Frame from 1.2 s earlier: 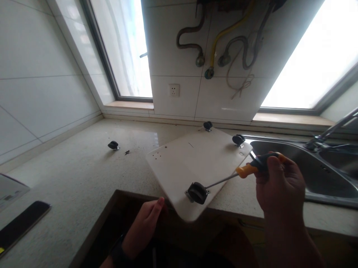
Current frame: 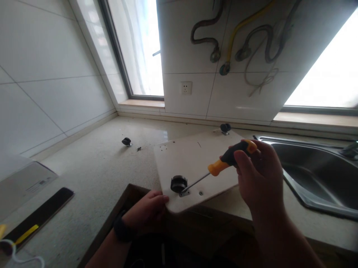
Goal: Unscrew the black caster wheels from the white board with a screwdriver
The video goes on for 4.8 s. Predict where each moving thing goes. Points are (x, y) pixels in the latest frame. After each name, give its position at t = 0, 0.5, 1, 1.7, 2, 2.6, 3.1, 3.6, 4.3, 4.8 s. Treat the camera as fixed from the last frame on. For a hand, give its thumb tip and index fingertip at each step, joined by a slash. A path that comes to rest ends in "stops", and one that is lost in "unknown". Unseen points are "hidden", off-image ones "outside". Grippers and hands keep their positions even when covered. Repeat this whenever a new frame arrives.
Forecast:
orange and black screwdriver: (222, 164) (212, 147) (212, 149) (197, 146) (205, 146) (192, 153) stops
white board: (206, 165) (206, 164) (212, 163) (225, 166) stops
black caster wheel: (179, 185) (179, 185) (179, 185) (179, 185) (175, 171) stops
left hand: (170, 196)/(170, 202) (159, 180)/(154, 168) (163, 179)/(157, 162) (168, 173)/(162, 155) (173, 176)/(178, 159) (175, 175)/(177, 165) stops
right hand: (236, 152)/(245, 143) (224, 133)/(235, 127) (222, 138)/(233, 127) (203, 139)/(216, 128) (212, 136)/(224, 127) (192, 145)/(204, 134) (189, 145)/(204, 135) (189, 146)/(204, 134) (191, 144)/(201, 133) (193, 144)/(201, 132)

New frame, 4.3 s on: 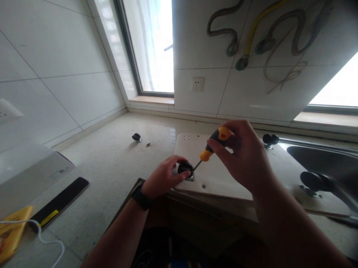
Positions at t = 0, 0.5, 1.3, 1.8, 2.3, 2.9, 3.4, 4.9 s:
orange and black screwdriver: (208, 152) (209, 152) (204, 152) (204, 154) (204, 149) (199, 148) stops
left hand: (188, 174)/(188, 163) (188, 173)/(187, 163) (197, 166)/(202, 160) (202, 162)/(204, 164) (203, 161)/(199, 163) (204, 161)/(197, 158) (202, 161)/(202, 161) (206, 163)/(196, 161)
right hand: (209, 142)/(220, 132) (210, 143)/(220, 130) (205, 146)/(203, 131) (201, 146)/(200, 128) (198, 142)/(212, 129) (198, 137)/(199, 122) (194, 141)/(202, 124) (195, 142)/(208, 126)

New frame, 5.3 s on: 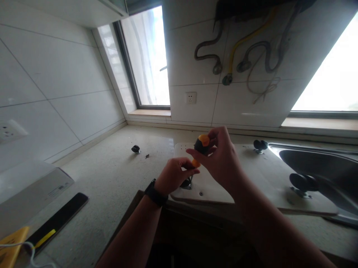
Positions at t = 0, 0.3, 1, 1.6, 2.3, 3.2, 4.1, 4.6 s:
orange and black screwdriver: (197, 159) (195, 161) (195, 159) (193, 158) (195, 157) (193, 155) (202, 156) (236, 150)
left hand: (200, 172)/(195, 172) (197, 173)/(197, 173) (198, 171)/(197, 173) (200, 171)/(191, 172) (198, 169)/(197, 170) (198, 167)/(200, 165) (206, 168)/(200, 169) (184, 158)/(191, 159)
right hand: (188, 151)/(207, 140) (187, 152)/(205, 143) (194, 154)/(191, 135) (189, 153)/(187, 130) (192, 148)/(190, 127) (197, 150)/(192, 133) (201, 146)/(203, 132) (251, 137)/(256, 133)

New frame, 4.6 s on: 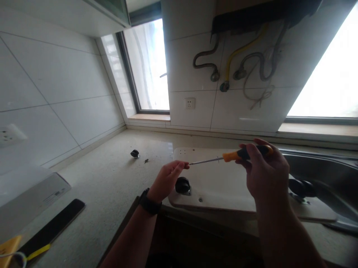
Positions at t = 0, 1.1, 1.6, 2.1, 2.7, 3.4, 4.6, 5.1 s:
orange and black screwdriver: (234, 156) (233, 168) (234, 174) (233, 175) (234, 177) stops
black caster wheel: (183, 186) (183, 186) (183, 186) (183, 186) (183, 186) (160, 168) (129, 160) (132, 157)
small dark screw: (188, 165) (147, 159) (145, 159) hidden hidden hidden hidden hidden
left hand: (183, 163)/(190, 164) (149, 159)/(149, 162) (146, 159)/(144, 160) unknown
right hand: (248, 143)/(253, 139) (246, 156)/(248, 155) (245, 163)/(249, 164) (242, 164)/(247, 164) (244, 164)/(248, 165) (245, 165)/(249, 166) (243, 165)/(247, 165) (242, 165)/(246, 165)

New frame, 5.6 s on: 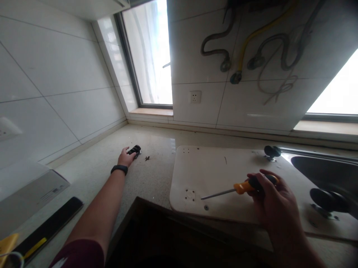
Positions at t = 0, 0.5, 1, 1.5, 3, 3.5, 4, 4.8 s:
orange and black screwdriver: (246, 187) (246, 188) (246, 189) (246, 189) (265, 205) (317, 246) outside outside
white board: (245, 182) (245, 182) (245, 182) (245, 182) (245, 182) (232, 180) (225, 178) (229, 185)
left hand: (137, 153)/(130, 149) (139, 151)/(133, 145) (140, 152)/(137, 148) (140, 152)/(136, 149) (168, 175)/(169, 172) unknown
right hand: (256, 173)/(261, 171) (255, 172)/(259, 171) (255, 173)/(260, 171) (254, 173)/(259, 171) (296, 186)/(295, 183) unknown

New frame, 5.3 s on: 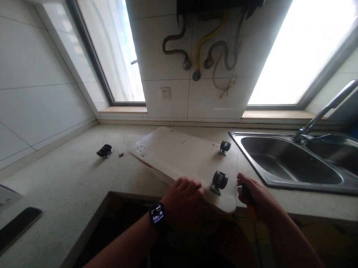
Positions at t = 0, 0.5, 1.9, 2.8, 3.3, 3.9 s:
orange and black screwdriver: (251, 211) (246, 214) hidden (188, 164) (177, 164) (164, 162)
white board: (186, 161) (192, 162) (187, 161) (171, 158) stops
left hand: (207, 209)/(205, 191) (199, 215)/(197, 195) (195, 230)/(182, 177) (183, 216)/(176, 166) (180, 212)/(174, 165) (173, 201)/(170, 161)
right hand: (237, 174)/(236, 181) (229, 179)/(231, 187) unknown

